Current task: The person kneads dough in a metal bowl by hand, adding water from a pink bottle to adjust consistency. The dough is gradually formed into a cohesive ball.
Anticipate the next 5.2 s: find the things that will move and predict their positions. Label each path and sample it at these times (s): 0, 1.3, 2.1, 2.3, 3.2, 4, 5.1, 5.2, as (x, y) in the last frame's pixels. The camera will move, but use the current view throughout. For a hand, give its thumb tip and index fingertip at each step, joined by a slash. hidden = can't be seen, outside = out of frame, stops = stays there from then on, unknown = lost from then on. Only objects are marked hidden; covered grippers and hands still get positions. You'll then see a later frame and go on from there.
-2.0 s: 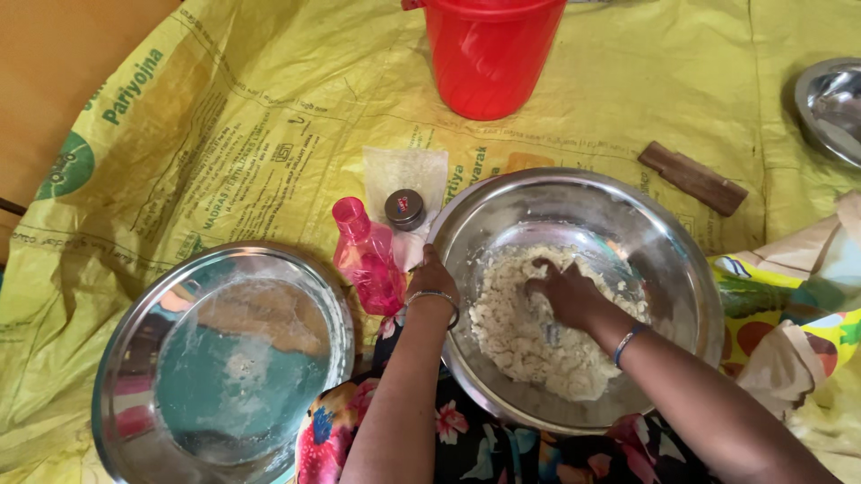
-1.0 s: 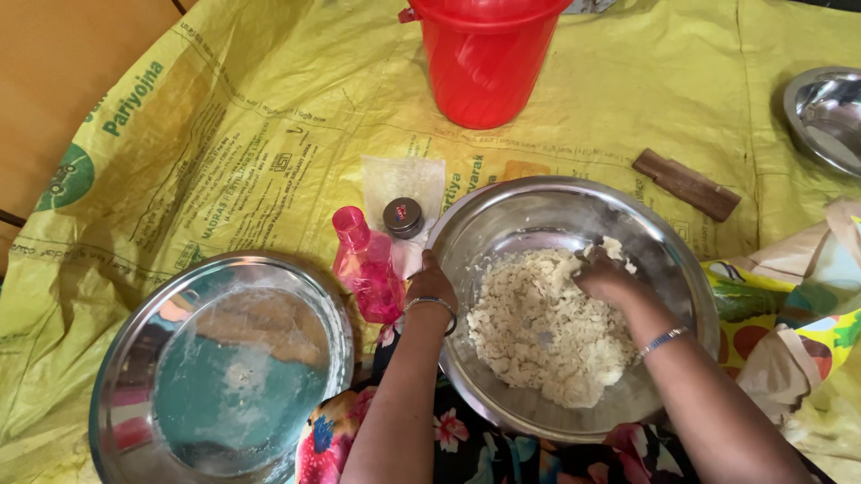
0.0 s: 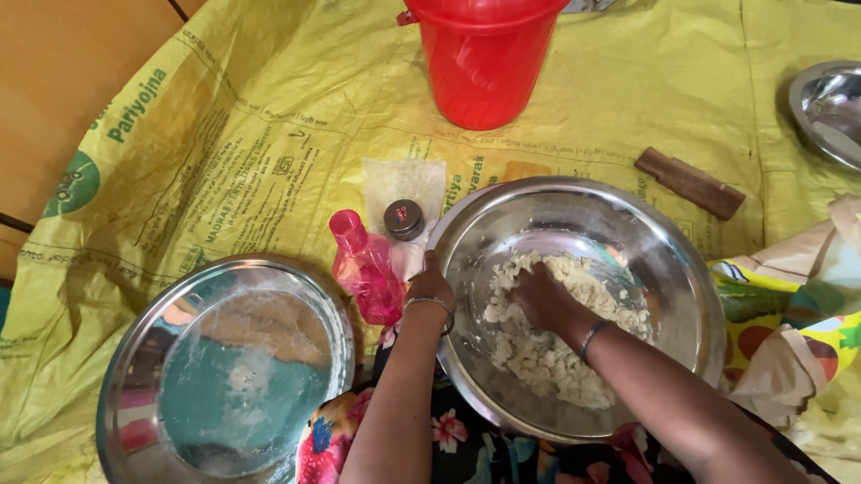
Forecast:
crumbly pale dough: (562, 327) (564, 323) (551, 309) (562, 317) (557, 313) (549, 324) (546, 331) (547, 333)
yellow printed tote bag: (794, 312) (794, 312) (814, 307) (824, 347) (792, 315) (779, 316) (806, 309) (795, 314)
left hand: (440, 290)/(424, 250) (404, 438)/(369, 368) (789, 305)/(780, 297) (851, 438)/(833, 417) (736, 306)/(754, 315) (758, 333)/(733, 314) (809, 344)/(800, 327) (805, 350)/(796, 331)
right hand: (529, 303)/(511, 300) (541, 338)/(523, 314) (573, 333)/(553, 300) (569, 328)/(550, 299) (558, 327)/(545, 300) (570, 340)/(537, 310) (559, 348)/(534, 319) (560, 347)/(534, 320)

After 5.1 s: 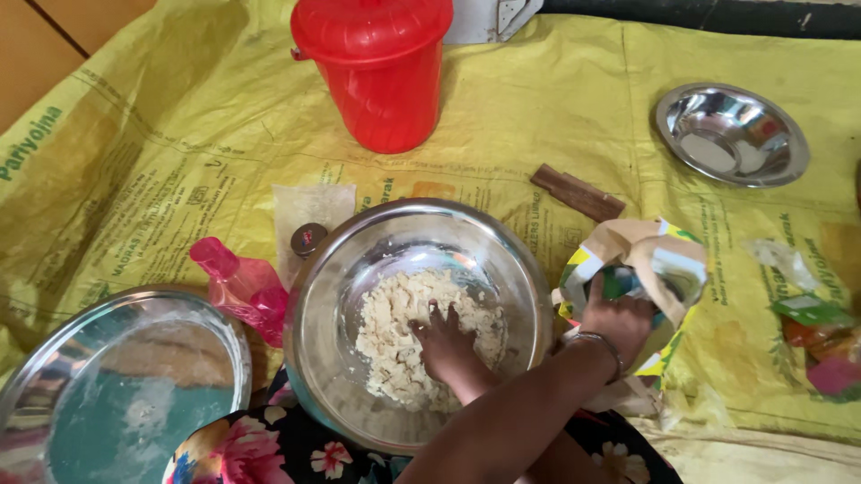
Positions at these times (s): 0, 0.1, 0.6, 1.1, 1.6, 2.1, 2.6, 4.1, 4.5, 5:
large steel mixing bowl: (418, 324) (418, 324) (418, 324) (418, 324) (418, 324) (418, 324) (418, 324) (412, 319) (424, 318) (437, 316)
yellow printed tote bag: (635, 298) (629, 303) (637, 313) (636, 314) (639, 314) (640, 316) (653, 315) (614, 313) stops
black smartphone: hidden hidden (634, 314) (632, 326) (623, 312) (626, 313) (623, 300) (560, 312) stops
left hand: (631, 328)/(628, 314) (630, 334)/(627, 318) (638, 348)/(626, 319) (640, 355)/(618, 319) (632, 349)/(601, 297) (638, 351)/(605, 299) (640, 332)/(601, 284) (337, 309)/(314, 286) (320, 310)/(294, 298) (324, 321)/(298, 302)
right hand: (432, 348)/(414, 323) (432, 347)/(413, 323) (434, 346)/(412, 321) (434, 349)/(414, 321) (433, 349)/(415, 320) (436, 351)/(417, 321) (438, 351)/(417, 321) (425, 364)/(409, 326) (441, 339)/(431, 318) (433, 288)/(462, 269)

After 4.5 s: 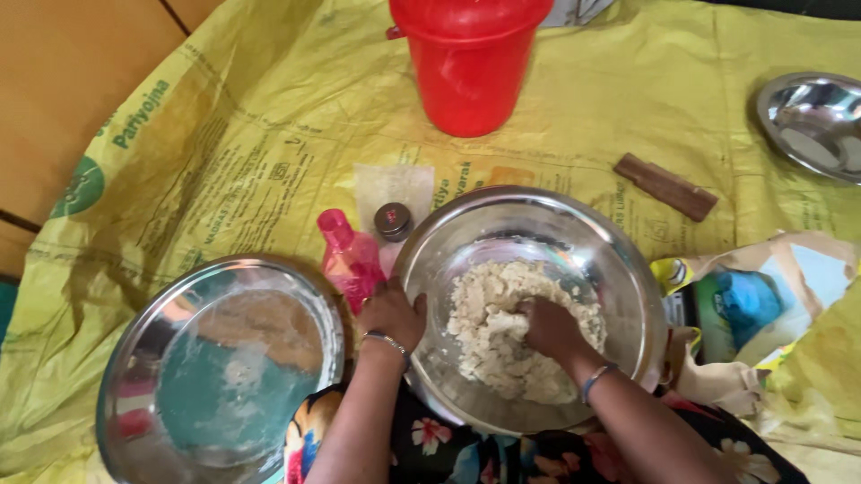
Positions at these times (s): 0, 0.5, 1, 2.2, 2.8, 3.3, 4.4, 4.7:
crumbly pale dough: (519, 329) (526, 327) (529, 331) (535, 314) (537, 317) (531, 318) (514, 323) (520, 328)
large steel mixing bowl: (527, 311) (535, 310) (544, 311) (543, 302) (539, 302) (544, 314) (538, 310) (538, 309)
left hand: (422, 297)/(393, 283) (414, 308)/(387, 288) (415, 300)/(383, 268) (418, 294)/(392, 258) (419, 299)/(391, 256) (414, 308)/(396, 258) (413, 315)/(387, 260) (415, 311)/(387, 262)
right hand: (530, 332)/(518, 310) (529, 280)/(552, 262) (491, 375)/(465, 320) (470, 332)/(461, 302) (560, 333)/(553, 270) (513, 381)/(497, 324) (483, 303)/(473, 265) (562, 327)/(550, 277)

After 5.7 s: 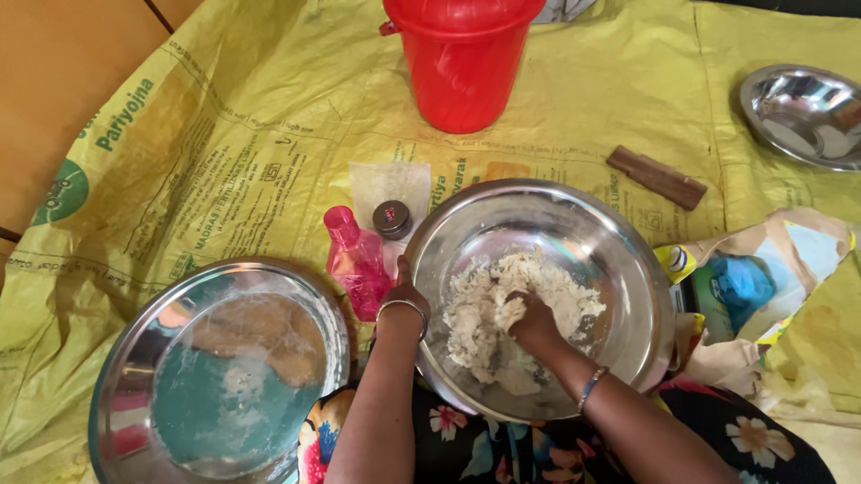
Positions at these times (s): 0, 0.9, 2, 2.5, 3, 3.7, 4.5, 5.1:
crumbly pale dough: (514, 315) (513, 314) (529, 304) (526, 295) (526, 292) (541, 299) (519, 302) (511, 307)
large steel mixing bowl: (538, 301) (541, 297) (552, 290) stops
left hand: (413, 303)/(396, 255) (414, 299)/(399, 251) (424, 301)/(407, 253) (427, 299)/(403, 249) (431, 287)/(404, 257) (428, 284)/(417, 239) (431, 288)/(420, 243) (440, 297)/(418, 246)
right hand: (508, 327)/(502, 305) (550, 296)/(555, 269) (554, 329)/(513, 301) (521, 296)/(514, 269) (524, 334)/(493, 288) (543, 280)/(557, 230) (519, 351)/(532, 304) (545, 286)/(554, 276)

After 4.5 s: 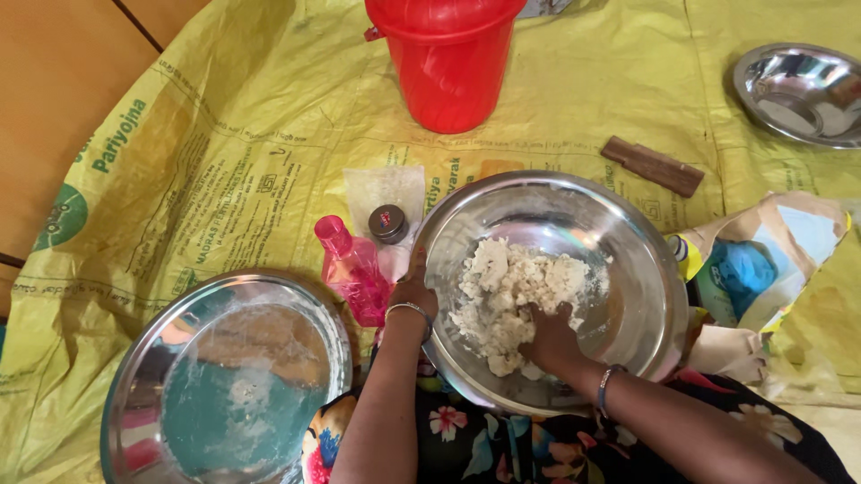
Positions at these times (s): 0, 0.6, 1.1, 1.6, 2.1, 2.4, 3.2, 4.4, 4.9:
crumbly pale dough: (518, 300) (510, 305) (515, 303) (503, 312) stops
yellow printed tote bag: (753, 277) (753, 277) (753, 277) (753, 277) (741, 285) (746, 290) (775, 296) (768, 288) (764, 283)
black smartphone: (683, 285) (683, 285) (683, 285) (683, 285) hidden hidden hidden (739, 288) (739, 291)
left hand: (430, 291)/(417, 246) (438, 300)/(415, 250) (391, 462)/(378, 410) (525, 418)/(512, 384) (720, 298)/(714, 273) (725, 290)/(705, 265) (715, 262)/(709, 265) (762, 312)/(732, 274) (788, 292)/(763, 258)
right hand: (520, 349)/(531, 301) (543, 282)/(551, 273) (528, 307)/(540, 249) (523, 351)/(505, 314) (537, 321)/(518, 318) (541, 322)/(522, 314) (540, 324)/(519, 309) stops

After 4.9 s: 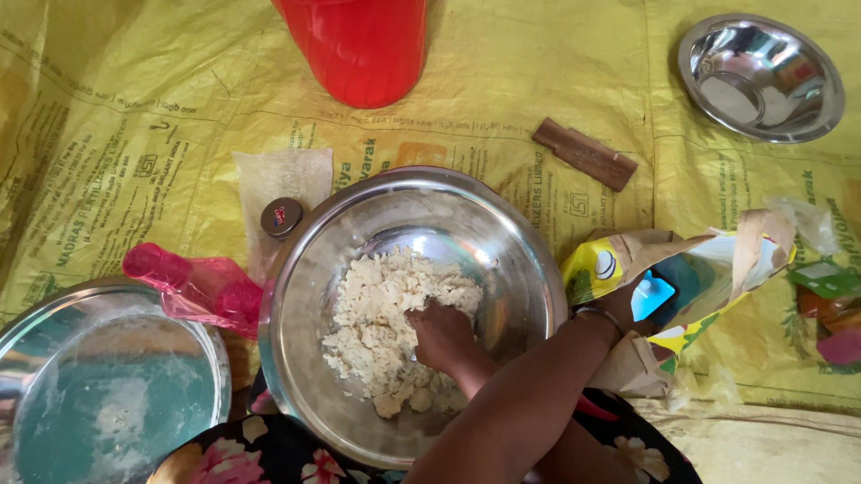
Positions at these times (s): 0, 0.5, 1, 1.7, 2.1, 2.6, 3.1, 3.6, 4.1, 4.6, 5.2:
black smartphone: (650, 297) (652, 293) (647, 288) (648, 296) (655, 284) (653, 284) (647, 282) (649, 284) (648, 282) (646, 281) (636, 282)
left hand: (690, 309)/(674, 268) (697, 313)/(685, 282) (655, 322)/(632, 297) (655, 328)/(644, 286) (659, 314)/(645, 273) (660, 314)/(627, 278) (658, 312)/(626, 294) (659, 313)/(635, 288) (658, 313)/(625, 289) (653, 312)/(620, 290) (656, 304)/(617, 288)

